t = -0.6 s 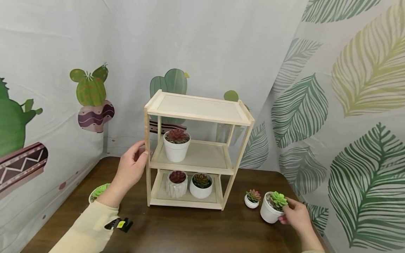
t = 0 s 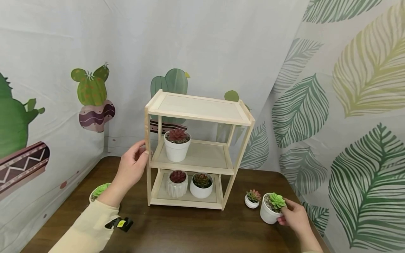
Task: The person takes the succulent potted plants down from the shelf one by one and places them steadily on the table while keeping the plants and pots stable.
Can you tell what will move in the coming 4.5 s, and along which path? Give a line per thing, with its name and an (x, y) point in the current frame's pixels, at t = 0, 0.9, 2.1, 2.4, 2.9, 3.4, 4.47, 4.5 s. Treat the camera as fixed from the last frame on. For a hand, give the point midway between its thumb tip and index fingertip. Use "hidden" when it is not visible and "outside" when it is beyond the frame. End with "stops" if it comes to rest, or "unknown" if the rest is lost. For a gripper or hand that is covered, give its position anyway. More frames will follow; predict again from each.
red succulent in smooth tapered white pot: (178, 145) (178, 145) (178, 145) (178, 145) (180, 144) (182, 144) (186, 147) (186, 147)
left hand: (146, 145) (146, 145) (163, 138) (163, 133) (166, 129) (167, 128) (175, 130) (175, 130)
right hand: (279, 203) (283, 198) (240, 146) (237, 144) stops

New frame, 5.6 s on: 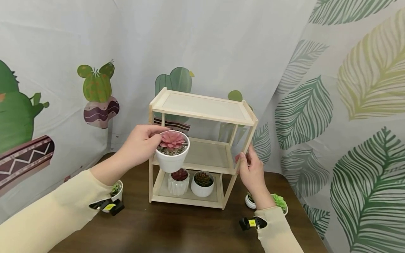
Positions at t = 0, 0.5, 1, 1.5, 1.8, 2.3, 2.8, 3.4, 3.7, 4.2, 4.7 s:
red succulent in smooth tapered white pot: (172, 150) (139, 158) (129, 175) (131, 190) (134, 197) (136, 201) stops
left hand: (163, 132) (128, 140) (116, 159) (117, 177) (120, 184) (122, 189) (120, 191) (119, 191) (119, 191) (119, 192) (115, 191)
right hand: (236, 145) (237, 145) (237, 145) (237, 145) (237, 145) (237, 145) (238, 145) (238, 145) (238, 145) (238, 145) (239, 159)

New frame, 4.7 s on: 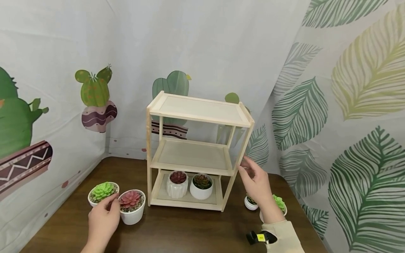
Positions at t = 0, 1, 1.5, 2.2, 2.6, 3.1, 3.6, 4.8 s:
left hand: (113, 195) (139, 152) (146, 146) stops
right hand: (237, 161) (211, 180) (204, 176) (205, 178) (205, 180) (204, 177) stops

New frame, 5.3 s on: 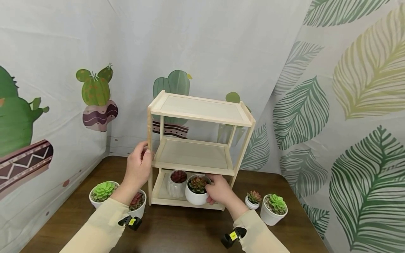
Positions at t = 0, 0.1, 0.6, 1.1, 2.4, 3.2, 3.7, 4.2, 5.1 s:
orange-green succulent in round white pot: (197, 190) (197, 190) (198, 197) (212, 198) (249, 218) (253, 219) (252, 218) (251, 217) (248, 216)
right hand: (200, 178) (200, 178) (202, 183) (214, 186) (255, 212) (261, 216) (260, 217) (260, 216) (265, 217)

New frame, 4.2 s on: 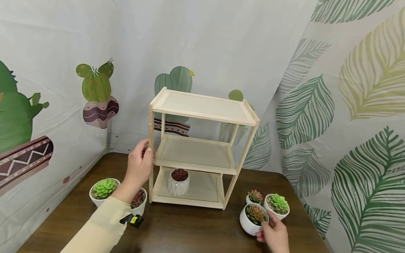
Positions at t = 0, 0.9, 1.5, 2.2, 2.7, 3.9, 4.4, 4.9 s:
left hand: (148, 144) (148, 143) (145, 155) (165, 173) (166, 171) (170, 169) (171, 167) (174, 167)
right hand: (261, 216) (267, 217) (257, 191) (239, 162) (237, 158) stops

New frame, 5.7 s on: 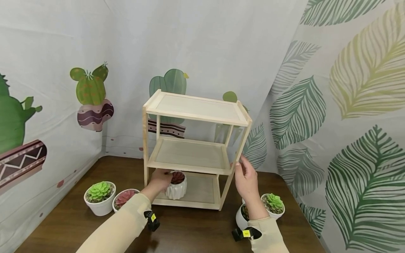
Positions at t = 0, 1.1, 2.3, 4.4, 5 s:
dark red succulent in ribbed white pot: (177, 186) (180, 193) (145, 189) (92, 220) (95, 223)
left hand: (168, 170) (172, 178) (139, 173) (84, 205) (86, 209)

